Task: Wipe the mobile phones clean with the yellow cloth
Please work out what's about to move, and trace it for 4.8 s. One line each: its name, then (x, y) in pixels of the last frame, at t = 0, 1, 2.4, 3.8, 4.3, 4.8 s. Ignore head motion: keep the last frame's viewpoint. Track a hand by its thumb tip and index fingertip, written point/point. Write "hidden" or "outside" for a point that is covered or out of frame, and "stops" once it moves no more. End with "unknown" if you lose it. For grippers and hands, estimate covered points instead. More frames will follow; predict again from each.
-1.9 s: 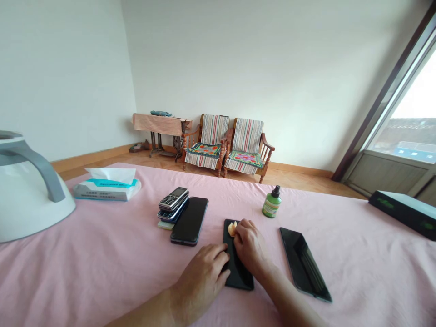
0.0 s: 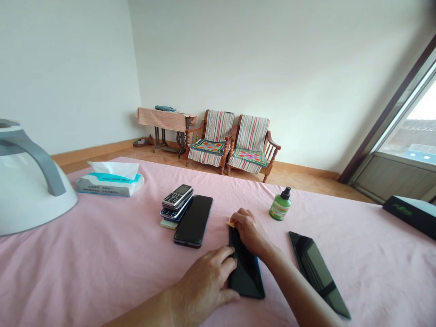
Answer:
small yellow cloth: (230, 222) (231, 224) (233, 232) (231, 234) (232, 276) (247, 275)
dark blue-backed smartphone: (245, 262) (246, 263) (245, 261) (245, 261) (245, 251) (246, 254)
left hand: (240, 303)/(243, 268) (238, 301)/(242, 264) (237, 301)/(243, 265) (239, 298)/(242, 261) (238, 298)/(238, 245) (238, 303)/(241, 252)
right hand: (238, 221)/(231, 227) (239, 225)/(231, 231) (244, 238)/(235, 243) (240, 240)/(227, 244) (246, 293)/(225, 292) (258, 286)/(240, 279)

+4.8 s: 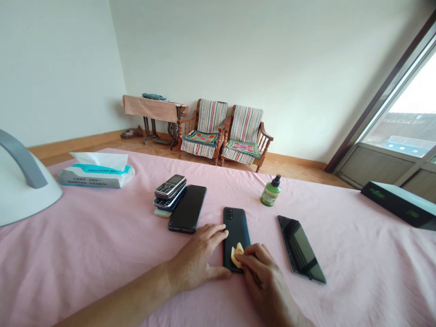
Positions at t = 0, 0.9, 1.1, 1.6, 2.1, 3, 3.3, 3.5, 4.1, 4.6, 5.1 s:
small yellow cloth: (237, 254) (231, 241) (233, 226) (229, 228) (228, 219) (240, 278) (252, 239) (244, 235) (261, 226) (255, 220) (223, 244)
dark blue-backed smartphone: (236, 236) (236, 238) (236, 239) (235, 241) (236, 241) (237, 238) (237, 238) (237, 238) (239, 239) (241, 241) (237, 223)
left hand: (229, 279)/(232, 235) (228, 278)/(232, 236) (228, 277)/(232, 235) (228, 277)/(233, 237) (228, 278)/(231, 238) (229, 274)/(232, 238) (228, 274)/(236, 243) (229, 273)/(237, 245) (215, 265)/(238, 239) (219, 267)/(243, 241) (231, 247)/(228, 252)
right hand: (247, 263)/(231, 258) (240, 251)/(226, 251) (242, 234)/(229, 232) (237, 232)/(224, 231) (236, 225)/(227, 227) (251, 285)/(237, 287) (253, 245)/(249, 245) (246, 236)/(243, 235) (261, 217)/(258, 216) (259, 225)/(253, 223) (232, 257)/(221, 248)

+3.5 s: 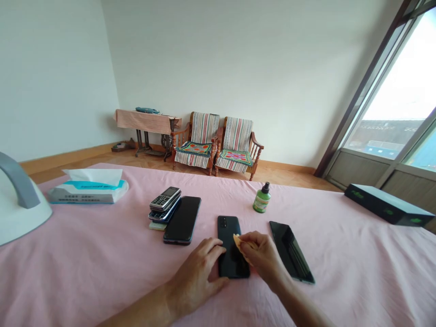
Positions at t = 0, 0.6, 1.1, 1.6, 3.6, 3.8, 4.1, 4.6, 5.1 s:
small yellow cloth: (238, 242) (254, 232) (248, 227) (217, 251) (303, 241) (298, 237) (294, 234) (295, 234) (299, 229)
dark blue-backed smartphone: (232, 246) (233, 247) (235, 248) (230, 231) (291, 246) stops
left hand: (225, 282)/(232, 252) (211, 275)/(233, 246) (215, 276)/(237, 248) (225, 254)/(223, 259) (298, 272)/(289, 253) (298, 277)/(288, 247) (299, 277)/(290, 255) (307, 279)/(291, 242) (275, 270)/(265, 230)
right hand: (239, 243)/(237, 242) (253, 224)/(250, 223) (251, 231)/(246, 230) (227, 263)/(216, 255) (307, 238)/(301, 236) (304, 240)/(297, 236) (298, 236)/(292, 234) (299, 236)/(293, 234) (301, 236)/(297, 231)

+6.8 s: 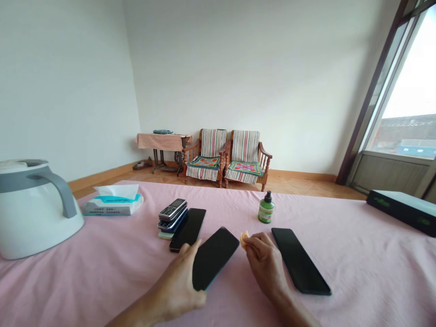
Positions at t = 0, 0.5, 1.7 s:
black smartphone: (214, 258) (234, 260) (238, 261)
left hand: (195, 295)/(201, 242) (224, 299)/(230, 242) (229, 298)/(237, 272)

